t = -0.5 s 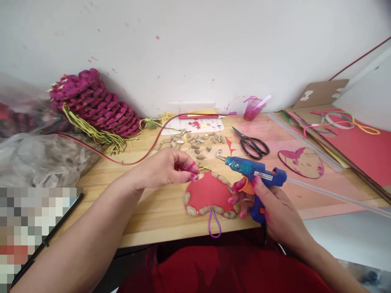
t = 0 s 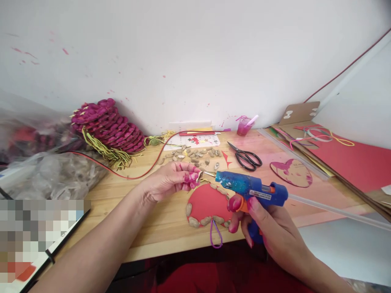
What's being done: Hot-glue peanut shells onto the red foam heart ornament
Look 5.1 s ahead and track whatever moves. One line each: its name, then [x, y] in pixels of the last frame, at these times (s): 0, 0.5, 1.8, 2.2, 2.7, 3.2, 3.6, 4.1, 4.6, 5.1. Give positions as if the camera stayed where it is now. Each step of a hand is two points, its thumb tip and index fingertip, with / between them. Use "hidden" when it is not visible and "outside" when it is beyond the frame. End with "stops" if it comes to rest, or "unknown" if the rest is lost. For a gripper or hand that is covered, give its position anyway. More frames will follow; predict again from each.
blue hot glue gun: [250, 188] [252, 192] [250, 190] [250, 190] [249, 190] [249, 197] [247, 198] [246, 198] [246, 198] [249, 185]
right hand: [248, 197]/[236, 209] [246, 204]/[237, 217] [244, 203]/[236, 225] [244, 203]/[235, 222] [242, 202]/[234, 222] [243, 210]/[234, 234] [242, 212]/[233, 238] [241, 211]/[234, 237] [241, 212]/[234, 237] [243, 193]/[235, 207]

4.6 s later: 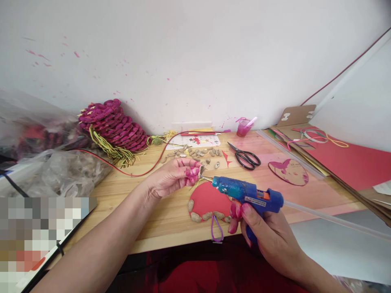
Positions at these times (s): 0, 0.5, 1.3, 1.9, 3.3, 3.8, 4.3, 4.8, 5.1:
blue hot glue gun: [246, 192] [248, 181] [241, 174] stops
peanut shell half: [201, 171] [203, 173] [206, 183] [207, 182] hidden hidden [201, 182] hidden hidden
left hand: [200, 171]/[199, 169] [202, 174]/[201, 171] [205, 186]/[205, 185] [203, 182]/[203, 184] [203, 183]/[203, 184] [204, 182]/[203, 185] [199, 182]/[204, 183] [203, 181]/[204, 184] [202, 180]/[203, 185]
right hand: [241, 204]/[235, 229] [243, 188]/[236, 202] [238, 177]/[229, 186] stops

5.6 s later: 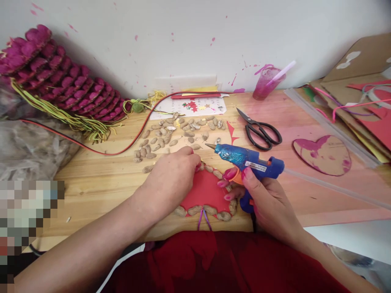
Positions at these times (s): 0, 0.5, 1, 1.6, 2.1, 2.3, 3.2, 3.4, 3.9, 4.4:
blue hot glue gun: [249, 161] [248, 160] [248, 160] [249, 161] [248, 160] [249, 159] [265, 165] [235, 155] [257, 155] [259, 155]
red foam heart ornament: [203, 191] [203, 191] [203, 191] [203, 191] [203, 191] [203, 191] [199, 203] [199, 201] [198, 197] [202, 194]
peanut shell half: hidden [189, 165] hidden hidden hidden hidden hidden hidden [211, 175] [212, 168]
left hand: [192, 164]/[191, 171] [181, 170]/[197, 160] [185, 181]/[201, 167] [186, 184]/[200, 167] [188, 185]/[200, 166] [189, 183]/[201, 166] [170, 202]/[179, 162] [171, 201]/[183, 163] [166, 194]/[180, 160] [169, 194]/[177, 161]
right hand: [241, 168]/[228, 176] [242, 168]/[228, 176] [242, 168]/[228, 176] [240, 168]/[227, 176] [240, 168]/[229, 175] [240, 166]/[229, 173] [259, 169]/[239, 171] [231, 155]/[219, 160] [255, 157]/[237, 156] [255, 157]/[241, 155]

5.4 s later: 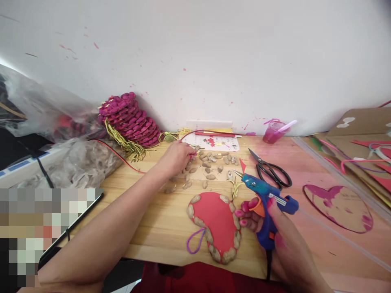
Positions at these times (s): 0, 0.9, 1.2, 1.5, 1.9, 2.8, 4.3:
left hand: [189, 154]/[194, 157] [196, 177]/[201, 178] [194, 172]/[198, 173] [185, 155]/[186, 162] [193, 160]/[185, 170] [190, 160]/[184, 169] [177, 158]/[179, 160]
right hand: [264, 198]/[251, 200] [263, 196]/[253, 204] [263, 197]/[252, 200] [263, 197]/[252, 201] [263, 195]/[251, 201] [261, 198]/[251, 203] [256, 201]/[251, 201]

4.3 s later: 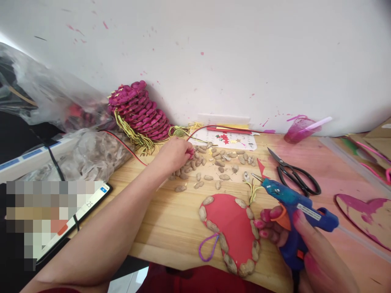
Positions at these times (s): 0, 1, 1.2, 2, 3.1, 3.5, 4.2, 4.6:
blue hot glue gun: [298, 205] [298, 206] [299, 205] [298, 205] [296, 206] [297, 209] [316, 222] [320, 238]
peanut shell half: hidden hidden hidden hidden hidden hidden [223, 165] [234, 179]
left hand: [188, 154]/[190, 157] [193, 152]/[190, 156] [195, 154]/[192, 156] [189, 150]/[192, 152] [190, 154]/[191, 155] [189, 155]/[191, 158] [224, 170]/[218, 169] [234, 185]/[226, 183]
right hand: [283, 211]/[274, 209] [289, 210]/[276, 211] [287, 209]/[276, 211] [287, 211]/[277, 209] [290, 210]/[274, 214] [291, 213]/[273, 215] [305, 228]/[279, 226] [304, 250]/[273, 249]

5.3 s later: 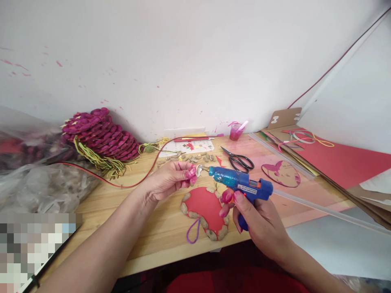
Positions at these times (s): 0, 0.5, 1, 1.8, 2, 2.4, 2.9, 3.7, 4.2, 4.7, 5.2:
right hand: [234, 193]/[226, 209] [233, 192]/[227, 211] [233, 192]/[227, 210] [234, 190]/[227, 207] [234, 191]/[227, 207] [234, 191]/[228, 206] [232, 191]/[227, 209] [230, 197]/[227, 219] stops

